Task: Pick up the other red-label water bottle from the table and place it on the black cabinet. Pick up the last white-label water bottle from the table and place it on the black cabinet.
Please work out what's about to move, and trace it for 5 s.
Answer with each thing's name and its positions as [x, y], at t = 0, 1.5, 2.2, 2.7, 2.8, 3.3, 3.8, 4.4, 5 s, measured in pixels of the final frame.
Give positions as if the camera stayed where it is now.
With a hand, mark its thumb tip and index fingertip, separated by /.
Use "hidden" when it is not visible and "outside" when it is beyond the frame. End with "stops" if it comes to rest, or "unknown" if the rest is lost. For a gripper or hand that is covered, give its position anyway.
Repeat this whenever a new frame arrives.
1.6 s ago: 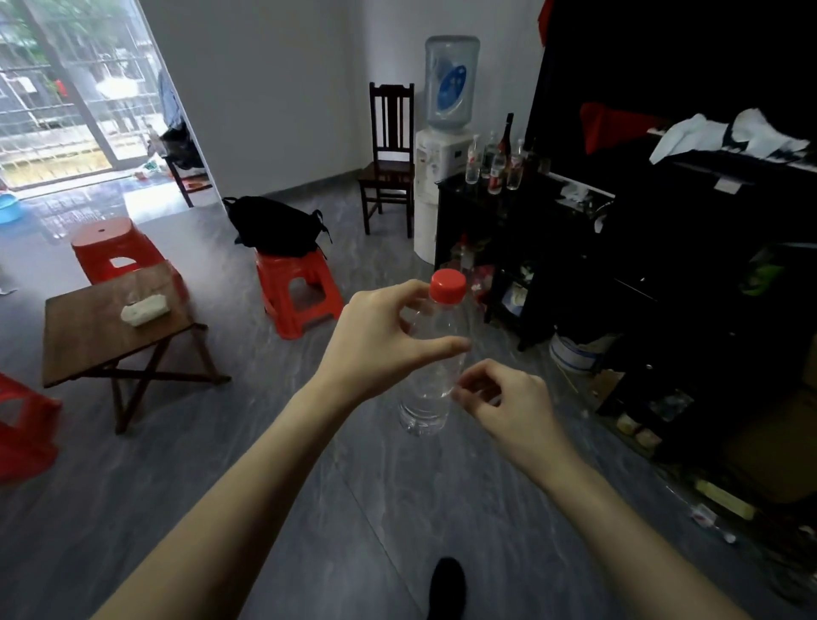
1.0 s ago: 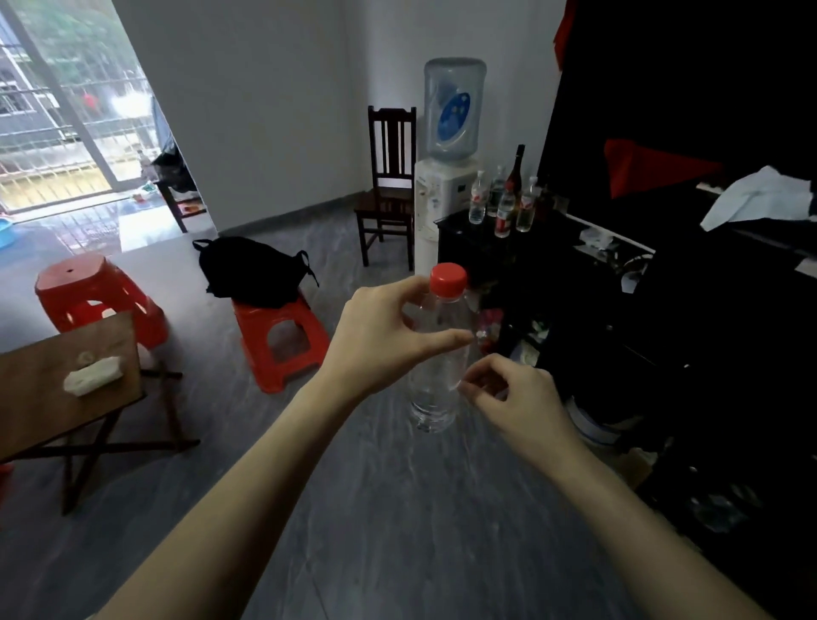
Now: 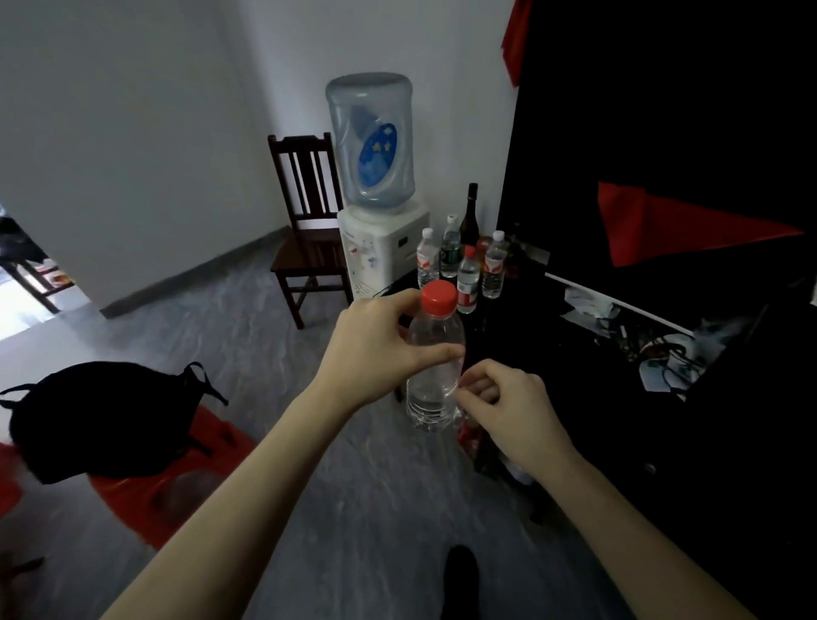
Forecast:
clear water bottle with red cap: [435, 359] [525, 240] [529, 278] [545, 281] [545, 279] [540, 283] [540, 283] [540, 283] hidden
left hand: [466, 349]/[444, 317] [530, 234]/[535, 223] [536, 270]/[538, 263] [548, 275]/[551, 270] [548, 276]/[552, 271] [529, 243]/[537, 234] [604, 204]/[617, 185] [719, 279]/[764, 261] [768, 485]/outside
right hand: [455, 392]/[460, 388] [523, 260]/[528, 260] [525, 300]/[526, 297] [534, 300]/[536, 294] [534, 299]/[535, 294] [550, 260]/[550, 261] [638, 214]/[652, 213] [803, 327]/outside outside

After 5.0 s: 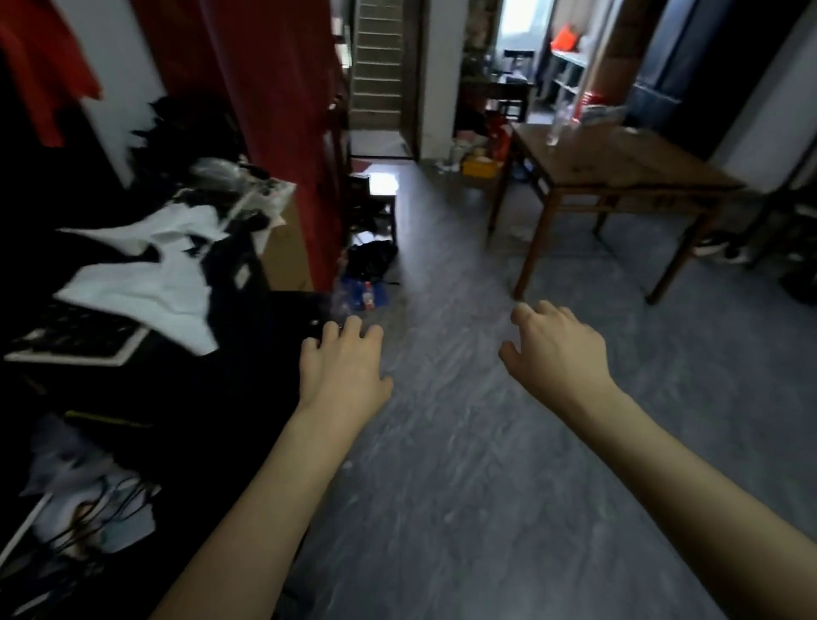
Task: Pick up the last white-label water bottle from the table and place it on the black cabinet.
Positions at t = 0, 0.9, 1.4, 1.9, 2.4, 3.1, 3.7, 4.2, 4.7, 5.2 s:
left hand: [395, 369]/[378, 331] [684, 294]/[666, 268] [645, 212]/[638, 195] [643, 186]/[639, 170] [658, 150]/[650, 141] [602, 120]/[596, 115] [598, 113]/[592, 110] [588, 110]/[580, 105] [570, 114]/[559, 111] [567, 120]/[555, 115]
right hand: [505, 337]/[517, 320] [777, 302]/[788, 298] [697, 209]/[706, 201] [682, 177]/[692, 171] [680, 146]/[684, 142] [621, 115]/[623, 114] [615, 111]/[618, 107] [606, 108]/[606, 104] [588, 113]/[588, 111] [582, 120]/[582, 118]

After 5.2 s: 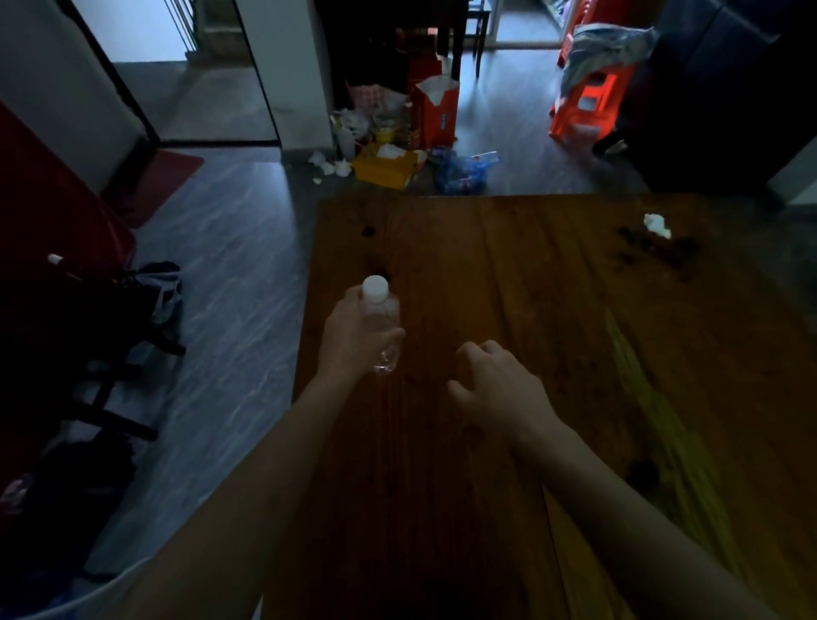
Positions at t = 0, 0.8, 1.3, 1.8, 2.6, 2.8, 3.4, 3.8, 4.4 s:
clear water bottle with white cap: [380, 327] [383, 406] [299, 596] hidden hidden hidden hidden hidden hidden
left hand: [403, 333]/[366, 294] [425, 443]/[376, 350] outside/[264, 585] unknown
right hand: [445, 376]/[455, 339] [424, 502]/[425, 448] outside unknown

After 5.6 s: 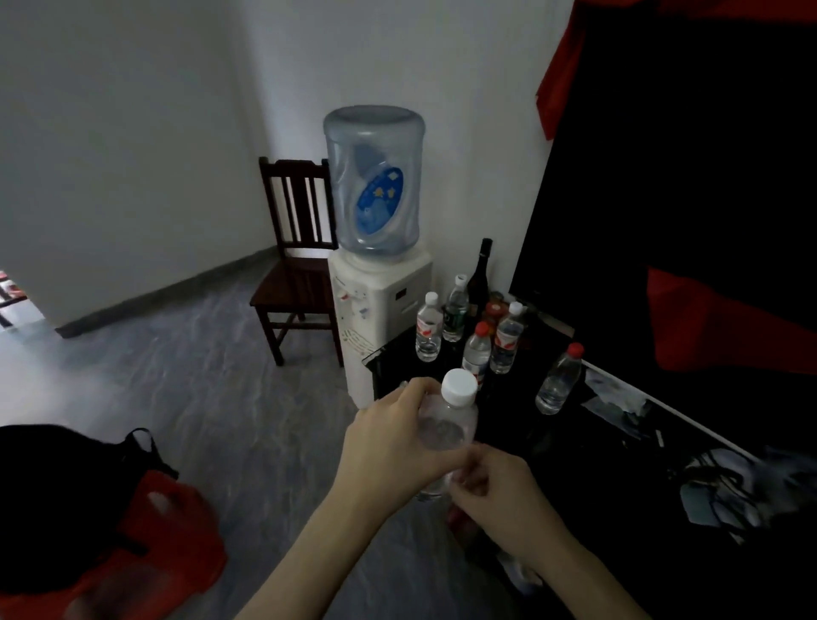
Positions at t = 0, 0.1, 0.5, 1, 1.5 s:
clear water bottle with white cap: [446, 435] [455, 410] [501, 370] [534, 357] [534, 390]
left hand: [482, 450]/[445, 391] [484, 420]/[457, 372] [526, 373]/[508, 340] [551, 353]/[539, 332] [548, 383]/[537, 366]
right hand: [453, 484]/[457, 482] [459, 459]/[465, 460] [500, 412]/[503, 410] [526, 390]/[525, 387] [528, 404]/[527, 411]

